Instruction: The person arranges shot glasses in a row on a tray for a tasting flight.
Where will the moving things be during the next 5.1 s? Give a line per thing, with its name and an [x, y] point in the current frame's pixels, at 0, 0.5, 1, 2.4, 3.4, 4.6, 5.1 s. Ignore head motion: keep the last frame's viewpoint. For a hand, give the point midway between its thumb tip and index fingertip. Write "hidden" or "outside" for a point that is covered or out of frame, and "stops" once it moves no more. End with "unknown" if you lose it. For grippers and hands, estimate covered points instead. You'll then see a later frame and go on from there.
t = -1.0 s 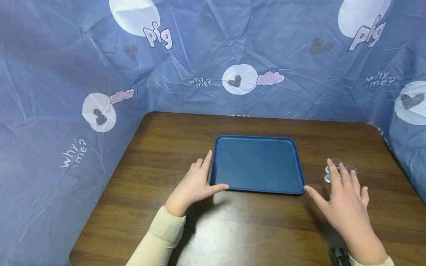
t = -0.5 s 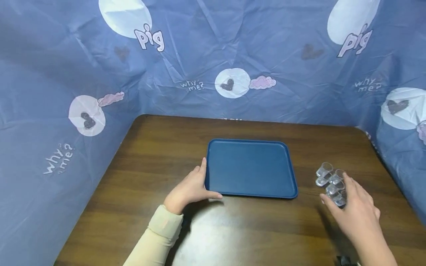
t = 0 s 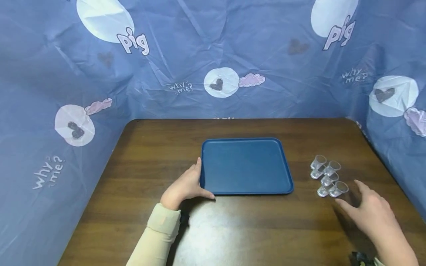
clear shot glass: [338, 189] [337, 189] [338, 189] [326, 172] [250, 160] [216, 155] [214, 155]
right hand: [338, 186] [331, 188] [328, 188] [317, 172] [244, 160] [212, 155] [211, 155]

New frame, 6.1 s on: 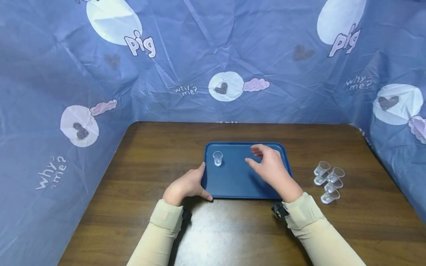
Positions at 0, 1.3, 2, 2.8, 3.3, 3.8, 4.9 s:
clear shot glass: [329, 196] [329, 196] [329, 196] [329, 196] [329, 196] [317, 187] [271, 171]
right hand: [244, 153] [310, 169] [325, 185] [322, 193] [320, 193] [307, 186] [265, 170]

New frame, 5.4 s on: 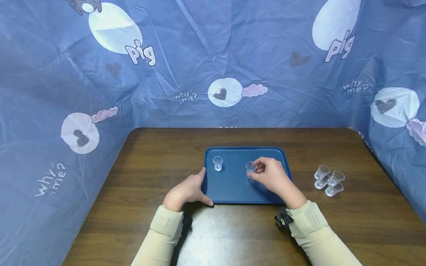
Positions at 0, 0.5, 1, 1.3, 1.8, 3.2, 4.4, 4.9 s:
clear shot glass: [251, 169] [237, 163] [230, 163] stops
right hand: [246, 169] [232, 163] [227, 163] [226, 163] [227, 163] [266, 162] [312, 169] [325, 175]

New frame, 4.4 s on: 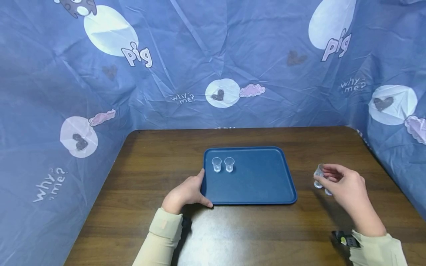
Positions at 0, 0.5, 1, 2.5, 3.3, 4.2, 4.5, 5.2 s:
clear shot glass: [330, 191] [330, 191] [330, 191] [335, 186] [330, 175] [303, 171] [294, 169] [275, 165]
right hand: [311, 169] [324, 174] [327, 182] [327, 184] [322, 173] [297, 169] [288, 168] [269, 164]

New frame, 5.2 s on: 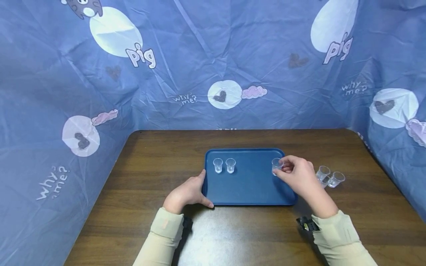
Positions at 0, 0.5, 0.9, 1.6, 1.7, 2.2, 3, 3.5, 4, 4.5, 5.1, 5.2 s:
clear shot glass: [277, 166] [264, 166] [255, 166] [246, 166] stops
right hand: [271, 165] [260, 165] [251, 165] [242, 166] [241, 166] [241, 166] [242, 165] [251, 164] [261, 162] [272, 161] [286, 165] [290, 165]

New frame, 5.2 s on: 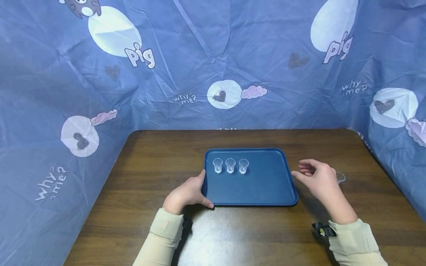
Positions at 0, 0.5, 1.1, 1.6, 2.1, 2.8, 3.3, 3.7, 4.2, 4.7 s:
clear shot glass: [322, 184] [322, 184] [322, 184] [322, 184] [322, 184] [322, 183] [321, 182] [313, 177] [300, 171] [286, 168]
right hand: [290, 165] [304, 168] [316, 171] [319, 176] [318, 181] [314, 183] [314, 182] [306, 176] [293, 170] [279, 167]

